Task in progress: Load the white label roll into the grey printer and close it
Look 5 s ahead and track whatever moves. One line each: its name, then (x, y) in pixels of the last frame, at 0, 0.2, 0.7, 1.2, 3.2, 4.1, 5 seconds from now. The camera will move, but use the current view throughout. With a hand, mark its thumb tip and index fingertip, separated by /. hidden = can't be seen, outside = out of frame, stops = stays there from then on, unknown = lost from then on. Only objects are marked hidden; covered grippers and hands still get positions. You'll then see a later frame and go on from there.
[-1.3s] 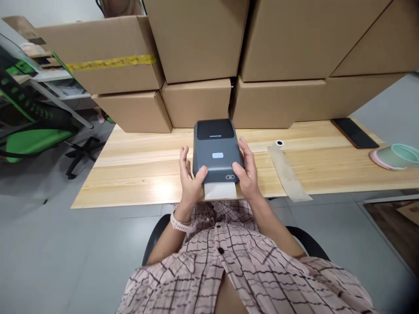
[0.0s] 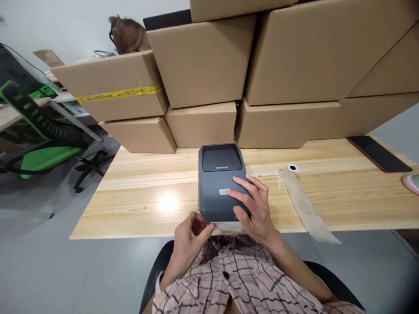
grey label printer with hinged lid: (223, 182) (223, 182) (223, 182) (224, 183) (219, 149) stops
large white label roll: hidden hidden hidden hidden (244, 160) (260, 160) (260, 160)
small white paper roll: (292, 171) (292, 171) (292, 171) (292, 171) (292, 171) (292, 171) (217, 181)
left hand: (215, 224)/(207, 226) (222, 230)/(221, 244) (227, 231)/(227, 253) (199, 220)/(206, 240) (204, 180)/(202, 156) stops
right hand: (236, 205)/(227, 194) (235, 204)/(227, 194) (235, 205)/(227, 194) (239, 216)/(237, 186) (247, 172)/(220, 133) (296, 171)/(284, 159) (220, 190)/(214, 186)

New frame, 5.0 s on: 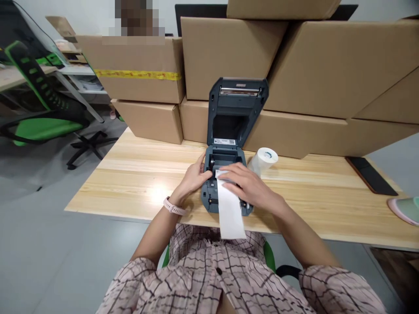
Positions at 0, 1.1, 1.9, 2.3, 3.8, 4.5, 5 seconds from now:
grey label printer with hinged lid: (229, 144) (229, 144) (228, 144) (234, 159) (230, 177) (240, 165) (232, 144)
left hand: (210, 173)/(210, 151) (219, 171)/(210, 151) (245, 246)/(248, 204) (226, 228)/(240, 227) (232, 221)/(222, 236) (189, 180)/(195, 193) (220, 172)/(210, 146)
right hand: (224, 183)/(217, 179) (229, 215)/(219, 204) (280, 58)/(249, 74) (285, 127)/(250, 121) (236, 197)/(229, 189) (250, 192)/(264, 151) (251, 115)/(251, 86)

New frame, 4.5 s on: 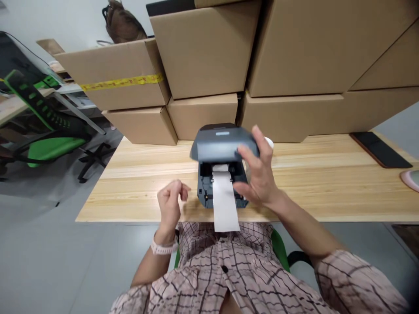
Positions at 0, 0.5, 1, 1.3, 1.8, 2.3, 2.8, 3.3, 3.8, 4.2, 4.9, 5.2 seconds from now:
grey label printer with hinged lid: (222, 159) (219, 138) stops
large white label roll: (270, 144) (270, 144) (270, 144) (270, 144) (270, 144) (258, 148) (211, 158) (215, 165) (215, 164) (219, 163) stops
small white paper roll: (220, 168) (220, 168) (218, 171) (256, 166) (282, 165) stops
left hand: (182, 180)/(190, 192) (215, 167)/(203, 143) (208, 169)/(195, 141) (207, 170)/(196, 142) (207, 169)/(198, 142) (207, 170)/(200, 142) (208, 170)/(204, 144) (208, 170)/(206, 145) (209, 169)/(208, 146) (209, 169)/(208, 146) (230, 205)/(235, 188) (234, 210)/(233, 193)
right hand: (236, 184)/(242, 142) (231, 106)/(227, 76) (219, 171)/(211, 171) (262, 174)/(245, 168) (282, 171)/(274, 160) (261, 157)/(252, 140) (221, 169)/(216, 153) (214, 178)/(215, 163) (214, 177)/(207, 162) (225, 202)/(213, 187) (247, 59)/(241, 43) (240, 65)/(225, 66)

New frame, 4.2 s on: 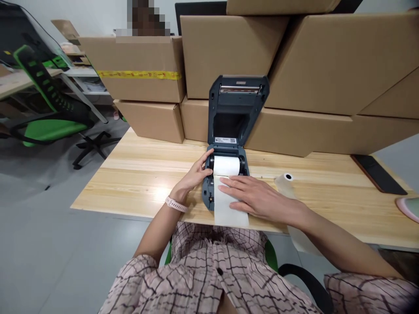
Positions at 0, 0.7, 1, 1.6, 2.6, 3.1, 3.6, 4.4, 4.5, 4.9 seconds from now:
grey label printer with hinged lid: (230, 142) (230, 142) (231, 142) (230, 167) (230, 174) (231, 173) (231, 173) (235, 162) (234, 155) (231, 143)
left hand: (215, 171)/(217, 148) (233, 209)/(239, 193) (237, 214)/(237, 198) (212, 231)/(222, 223) (198, 204)/(199, 199) (231, 215)/(228, 240) (228, 217)/(227, 240) (205, 174)/(205, 148) (210, 160)/(204, 133) (217, 168)/(211, 146)
right hand: (229, 206)/(217, 189) (274, 69)/(269, 54) (266, 74)/(247, 73) (249, 183)/(237, 167) (247, 210)/(233, 189) (239, 201)/(237, 182) (236, 191)/(237, 180) (267, 182)/(270, 153) (264, 162)/(273, 133) (243, 121)/(260, 90)

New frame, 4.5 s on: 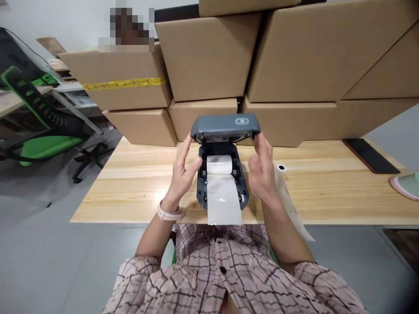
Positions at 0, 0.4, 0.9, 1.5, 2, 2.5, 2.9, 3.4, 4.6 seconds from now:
grey label printer with hinged lid: (223, 153) (221, 141) stops
large white label roll: (219, 164) (219, 164) (216, 164) (265, 143) (249, 154) stops
small white paper roll: (281, 169) (281, 169) (281, 169) (281, 169) (281, 169) (281, 169) (232, 168) (216, 172) (219, 171)
left hand: (200, 160)/(191, 135) (209, 168)/(203, 146) (203, 171)/(199, 148) (202, 171)/(200, 148) (202, 171)/(200, 148) (202, 171)/(199, 148) (202, 171)/(199, 148) (204, 171)/(200, 149) (218, 194)/(194, 164)
right hand: (251, 157)/(257, 128) (228, 119)/(242, 87) (216, 172)/(206, 148) (265, 161)/(259, 113) (249, 162)/(246, 135) (283, 169)/(275, 160) (237, 173)/(227, 166) (219, 182)/(213, 180) (255, 84)/(252, 68)

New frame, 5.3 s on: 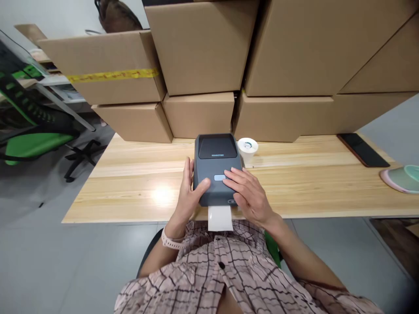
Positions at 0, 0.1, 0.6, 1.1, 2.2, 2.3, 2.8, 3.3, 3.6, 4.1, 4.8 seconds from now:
grey label printer with hinged lid: (218, 169) (218, 169) (218, 169) (218, 169) (219, 141) (218, 139) stops
large white label roll: (247, 150) (247, 150) (247, 150) (247, 150) (247, 150) (247, 150) (247, 150) (247, 150) (247, 150) (247, 150) (213, 160)
small white paper roll: (216, 167) (216, 167) (216, 167) (216, 167) (216, 167) (216, 167) (216, 168) (226, 170) (280, 164) (271, 164) (271, 164)
left hand: (205, 178)/(185, 156) (209, 178)/(187, 157) (193, 197)/(191, 200) (227, 220)/(222, 240) (208, 161)/(197, 140) (210, 163)/(199, 142) (205, 165)/(195, 144) (202, 167)/(191, 143) stops
right hand: (237, 194)/(222, 182) (237, 193)/(222, 183) (234, 192)/(221, 180) (229, 193)/(219, 179) (232, 114)/(253, 74) (230, 112)/(246, 70) (219, 166)/(212, 166) (234, 176)/(216, 167) (279, 171)/(272, 163) (258, 160)/(248, 138) (212, 173)/(207, 156)

